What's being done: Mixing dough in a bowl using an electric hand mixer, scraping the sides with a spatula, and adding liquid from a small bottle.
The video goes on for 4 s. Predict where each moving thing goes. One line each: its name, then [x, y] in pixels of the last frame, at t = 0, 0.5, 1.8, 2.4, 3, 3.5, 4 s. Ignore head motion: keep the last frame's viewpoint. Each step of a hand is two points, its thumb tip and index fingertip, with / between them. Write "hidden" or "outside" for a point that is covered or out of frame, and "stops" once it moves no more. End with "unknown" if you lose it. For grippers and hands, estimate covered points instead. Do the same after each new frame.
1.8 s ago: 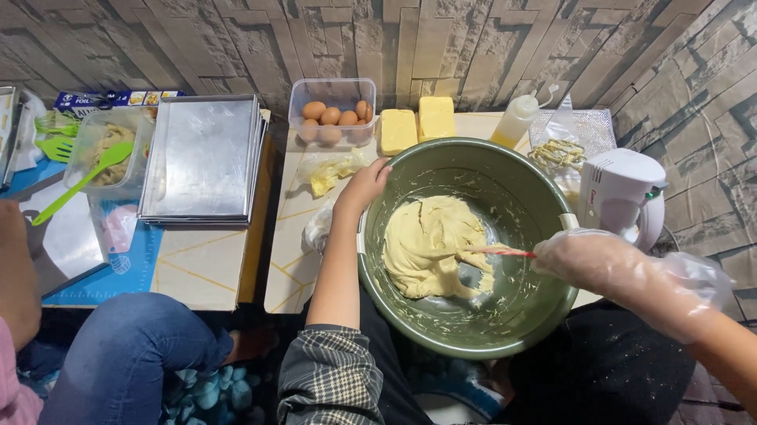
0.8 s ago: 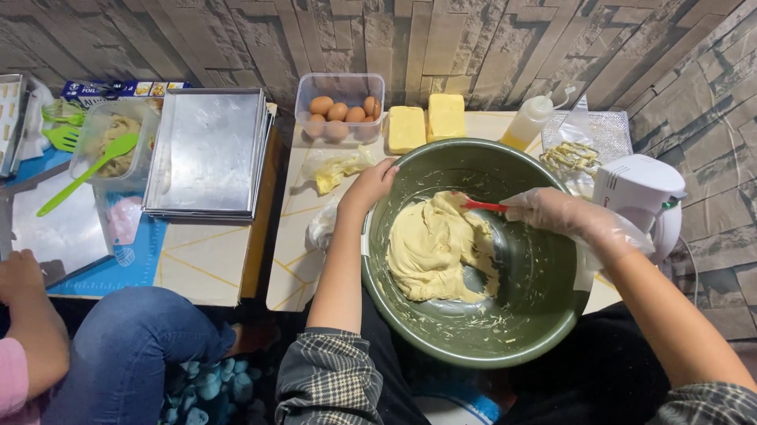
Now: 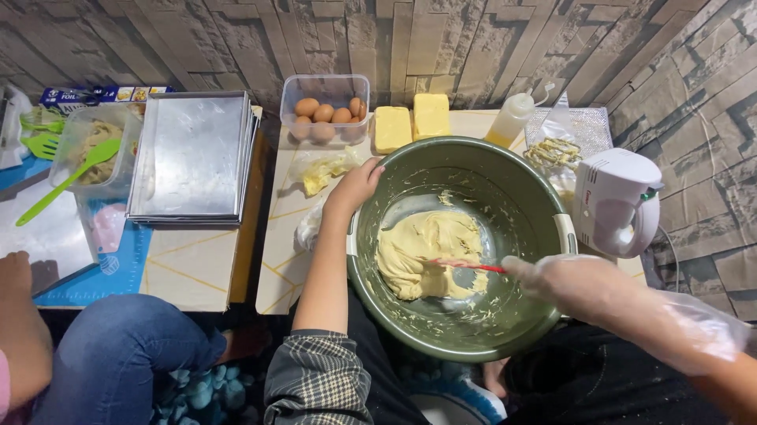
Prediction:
red spatula: [483, 267] [441, 220] [454, 268] [430, 211] [426, 211] [475, 286] [439, 257]
large green mixing bowl: [460, 248] [455, 248] [447, 240] [460, 240] stops
pale yellow dough: [428, 253] [420, 258] [412, 245] [418, 247] stops
left hand: [381, 168]/[381, 162] [373, 171]/[378, 162] [362, 166]/[362, 160] [379, 165]/[378, 159] stops
right hand: [512, 268]/[521, 284] [469, 242]/[472, 240] [517, 270]/[478, 257] [457, 209]/[441, 201] [467, 215]/[461, 208] [505, 295]/[504, 286] [474, 259]/[458, 253]

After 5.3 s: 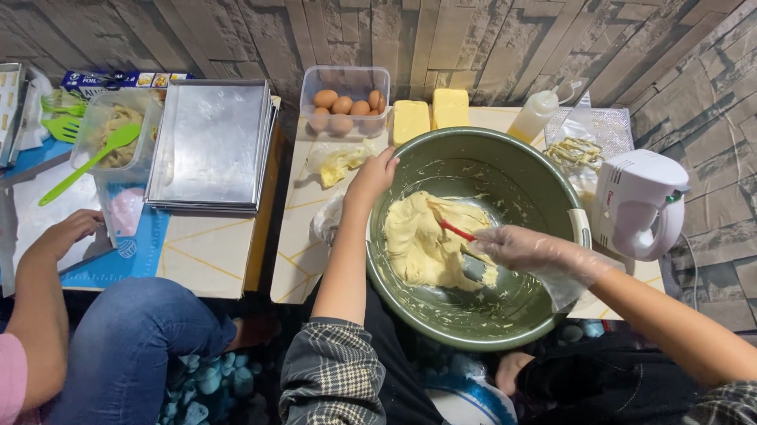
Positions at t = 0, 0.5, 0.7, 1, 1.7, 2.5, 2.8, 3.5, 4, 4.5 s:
red spatula: [461, 234] [473, 259] [505, 275] [512, 238] [480, 283] [490, 203] [502, 215] [480, 269] [465, 256] [476, 233]
right hand: [477, 248]/[465, 236] [504, 276]/[504, 270] [525, 274]/[545, 274] [580, 254]/[553, 246] [532, 305]/[504, 279] [536, 224]/[521, 209] [568, 210]/[542, 220] [514, 282]/[499, 277] [504, 266]/[495, 256] [496, 226]/[519, 231]

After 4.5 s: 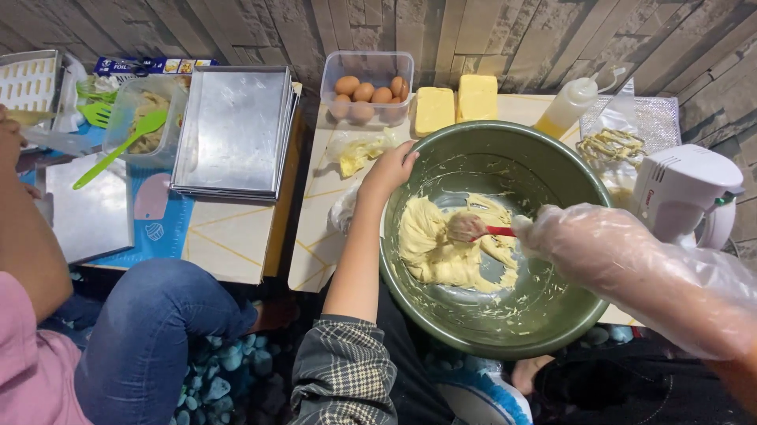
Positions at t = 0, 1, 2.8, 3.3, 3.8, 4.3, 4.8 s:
red spatula: [499, 231] [521, 258] [428, 207] [487, 241] [524, 207] [481, 170] [476, 185]
right hand: [522, 226]/[546, 231] [565, 277]/[559, 276] [421, 177]/[445, 186] [478, 232]/[492, 246] [535, 162]/[553, 212] [511, 116]/[504, 160] [488, 128]/[498, 175]

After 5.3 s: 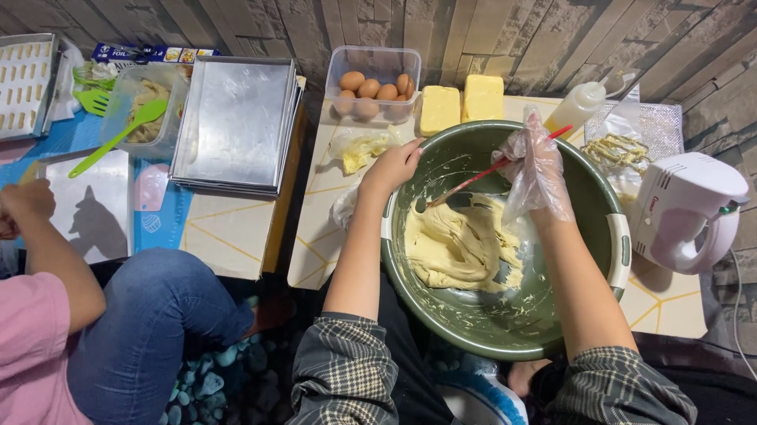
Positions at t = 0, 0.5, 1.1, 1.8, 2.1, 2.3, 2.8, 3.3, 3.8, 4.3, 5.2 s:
red spatula: [487, 171] [497, 169] [493, 193] [479, 262] [509, 242] [514, 208] [469, 207] [470, 198] [460, 203] [457, 212] [521, 274]
right hand: [528, 111]/[525, 149] [553, 113]/[540, 146] [527, 196]/[532, 194] [546, 283]/[521, 270] [555, 269]/[542, 261] [538, 216]/[540, 235] [504, 212]/[489, 208] [503, 203]/[487, 195] [470, 204]/[469, 200] [459, 218]/[453, 214] [528, 286]/[523, 282]

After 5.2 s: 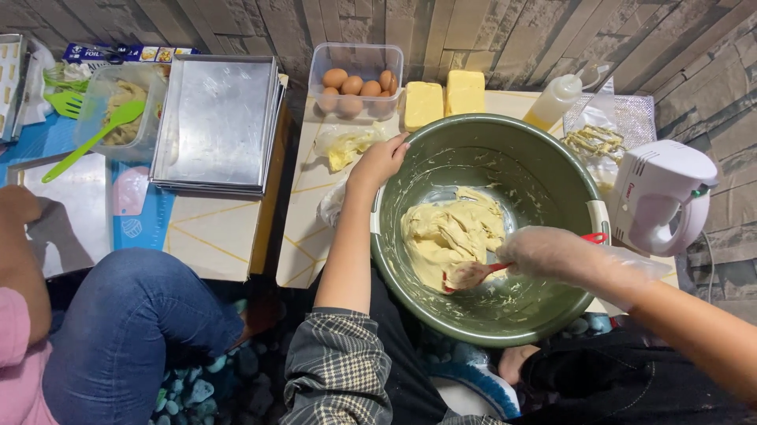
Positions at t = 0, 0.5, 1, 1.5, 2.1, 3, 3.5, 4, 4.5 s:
red spatula: [506, 263] [550, 213] [548, 216] [486, 189] [502, 261] [534, 236] [518, 226] [462, 212] [547, 247]
right hand: [513, 275]/[508, 272] [615, 233]/[598, 219] [593, 225]/[579, 215] [515, 204]/[512, 199] [553, 268]/[547, 263] [592, 223]/[574, 234] [573, 223]/[557, 231] [476, 236]/[475, 228] [570, 261]/[588, 251]

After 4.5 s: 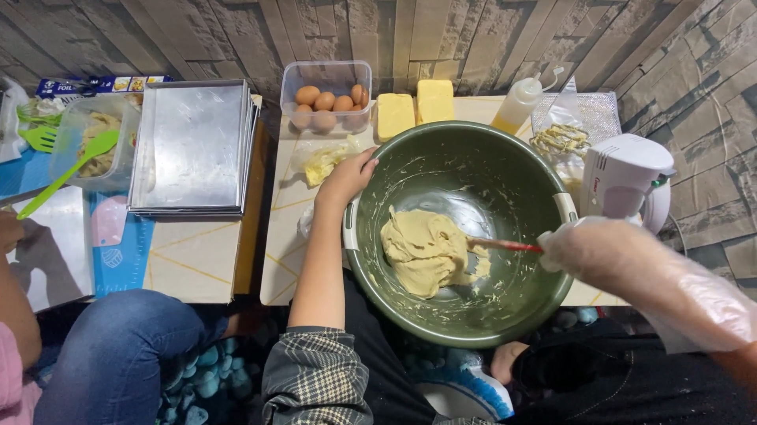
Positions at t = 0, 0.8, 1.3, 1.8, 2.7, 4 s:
red spatula: [518, 246] [502, 249] [456, 237] [440, 258] [526, 226] [454, 296]
pale yellow dough: [426, 250] [425, 251] [419, 252] stops
right hand: [540, 257]/[557, 246] [502, 263]/[519, 268] [457, 250]/[467, 259] [478, 257]/[468, 250] [544, 237]/[572, 238] [477, 301]/[488, 305]

